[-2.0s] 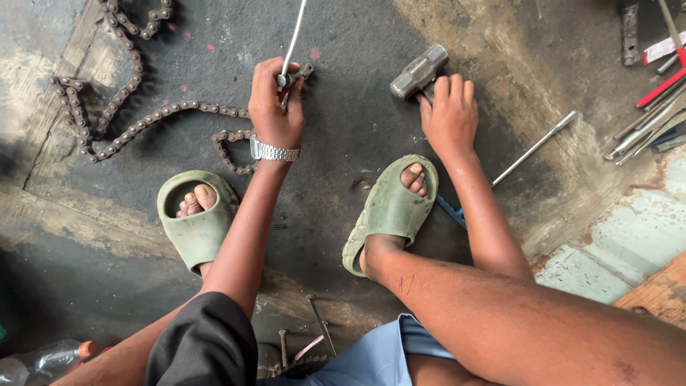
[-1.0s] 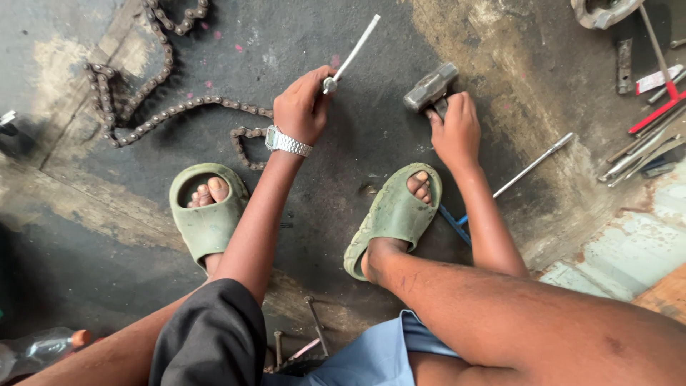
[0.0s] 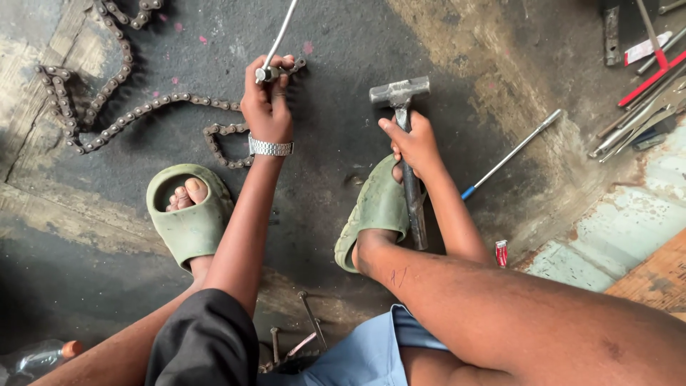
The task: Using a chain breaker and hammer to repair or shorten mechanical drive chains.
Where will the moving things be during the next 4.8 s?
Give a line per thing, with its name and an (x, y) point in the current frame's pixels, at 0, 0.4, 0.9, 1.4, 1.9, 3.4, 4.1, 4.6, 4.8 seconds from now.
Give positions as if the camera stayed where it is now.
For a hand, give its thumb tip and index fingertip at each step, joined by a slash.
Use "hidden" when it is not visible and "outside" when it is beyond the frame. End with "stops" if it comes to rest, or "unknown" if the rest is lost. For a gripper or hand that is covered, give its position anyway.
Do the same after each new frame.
small sledge hammer: (403, 118) (403, 117) (402, 117) (402, 117) (402, 116) (329, 117) (385, 132) (380, 131) (376, 131)
chain breaker pin tool with silver handle: (268, 69) (265, 64) (275, 67) (283, 67) (281, 65) (311, 56) (249, 49) (257, 38) (260, 34)
left hand: (281, 73)/(274, 57) (280, 67)/(272, 53) (286, 73)/(280, 56) (287, 72)/(285, 57) (286, 71)/(284, 56) (305, 79)/(301, 62) (269, 54)/(267, 44) unknown
right hand: (382, 122)/(392, 126) (383, 122)/(394, 127) (382, 122)/(393, 127) (382, 122)/(392, 128) (381, 122)/(392, 128) (333, 124)/(339, 106) (381, 150)/(396, 138) (376, 148)/(390, 133) (375, 148)/(389, 137)

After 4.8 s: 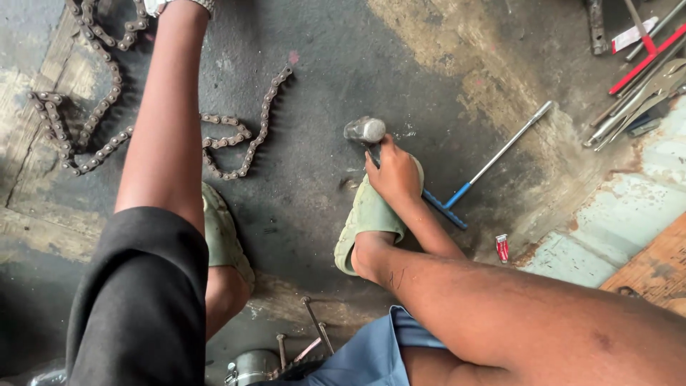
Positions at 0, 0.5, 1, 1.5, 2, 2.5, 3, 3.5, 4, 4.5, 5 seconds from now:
chain breaker pin tool with silver handle: (246, 51) (254, 40) (229, 28) (240, 42) (257, 53) (248, 63) (238, 52) (215, 69) (281, 133) (280, 84) (288, 66)
dark metal bracket: hidden (294, 35) (289, 56) (293, 73) (302, 52) (298, 54) (286, 58) (260, 93) (257, 64) stops

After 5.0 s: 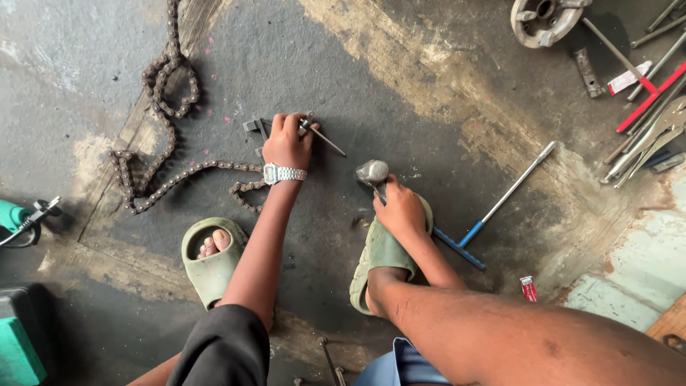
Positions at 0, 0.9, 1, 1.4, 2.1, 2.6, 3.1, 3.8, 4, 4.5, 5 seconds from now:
chain breaker pin tool with silver handle: (309, 127) (309, 118) (311, 117) (316, 116) (292, 101) (297, 110) (300, 115) (305, 117) stops
left hand: (316, 126)/(303, 119) (311, 125)/(302, 119) (311, 124)/(302, 117) (313, 122)/(306, 113) (297, 107)/(290, 99) (302, 112)/(295, 104) (305, 119)/(300, 108) stops

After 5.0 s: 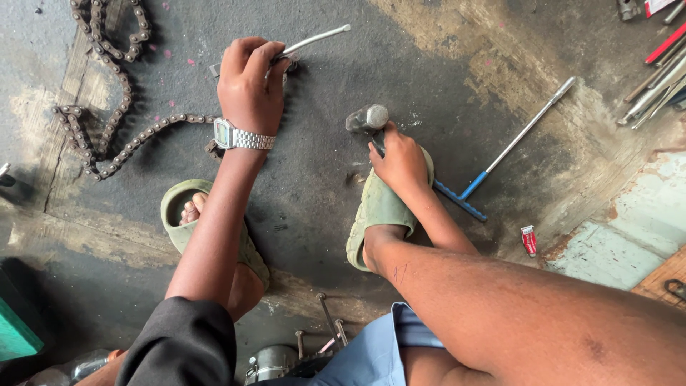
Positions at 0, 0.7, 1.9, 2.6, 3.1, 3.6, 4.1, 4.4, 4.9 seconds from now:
small sledge hammer: (370, 125) (369, 125) (370, 124) (370, 123) (370, 125) (371, 124) (371, 122) (370, 124) (338, 62)
chain breaker pin tool with silver handle: (284, 54) (286, 54) (281, 53) (264, 41) (270, 47) (274, 50) (294, 57) stops
left hand: (283, 61)/(278, 48) (286, 60)/(279, 50) (285, 60)/(268, 27) (277, 53)/(267, 31) (283, 55)/(272, 37) (285, 59)/(276, 40) (296, 61)/(289, 47) (292, 60)/(288, 44) (299, 68)/(294, 46)
right hand: (372, 146)/(385, 132) (372, 143)/(385, 129) (373, 145)/(383, 131) (373, 144)/(383, 130) (373, 143)/(384, 131) (373, 144)/(384, 131) (374, 143)/(384, 130) (368, 145)/(382, 126) (324, 94)/(352, 83)

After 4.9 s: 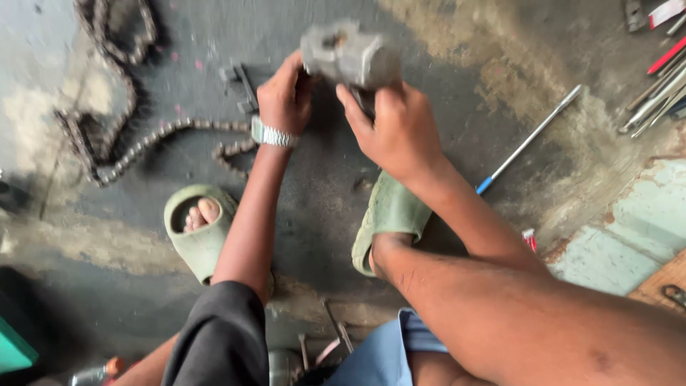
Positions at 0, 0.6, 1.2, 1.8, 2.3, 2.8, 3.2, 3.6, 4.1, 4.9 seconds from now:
small sledge hammer: (354, 66) (353, 75) (408, 102) (400, 118) stops
chain breaker pin tool with silver handle: (307, 60) (307, 62) (273, 59) (306, 87) (306, 75) (276, 61) (281, 81) (288, 81) (289, 78) (280, 79)
left hand: (310, 71)/(307, 49) (310, 64)/(308, 48) (285, 63)/(278, 50) (303, 82)/(299, 64) (301, 79)/(294, 69) (308, 58)/(291, 59) (300, 76)/(294, 61) (302, 75)/(296, 62) (301, 72)/(298, 59) (301, 69)/(297, 61)
right hand: (339, 98)/(366, 87) (342, 93)/(361, 86) (397, 121)/(416, 106) (395, 134)/(413, 119) stops

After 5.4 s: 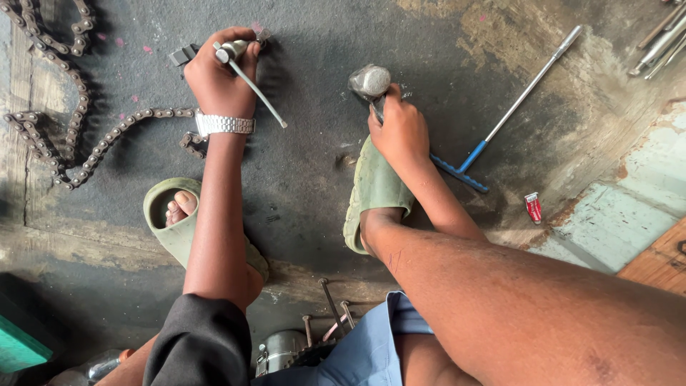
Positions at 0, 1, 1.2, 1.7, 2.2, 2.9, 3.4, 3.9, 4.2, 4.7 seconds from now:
small sledge hammer: (371, 89) (374, 87) (377, 87) (365, 82) (358, 95) (359, 93) (359, 93) (359, 89) (358, 90) (360, 81)
chain breaker pin tool with silver handle: (228, 55) (226, 62) (224, 61) (222, 69) (236, 83) (246, 79) (251, 80) (251, 78) (253, 76) (251, 71)
left hand: (254, 43)/(247, 32) (256, 49)/(250, 38) (257, 53)/(251, 41) (240, 63)/(236, 52) (246, 79)/(240, 63) (249, 83)/(247, 63) (247, 82)/(250, 66) (246, 81)/(250, 66) (246, 81)/(249, 65) (247, 75)/(247, 61)
right hand: (373, 109)/(390, 89) (374, 107)/(389, 90) (375, 106)/(390, 87) (359, 103)/(374, 96) (356, 116)/(370, 98) (358, 114)/(370, 100) (358, 113)/(370, 102) (358, 112)/(370, 99) (358, 112)/(369, 98) (359, 102)/(371, 91)

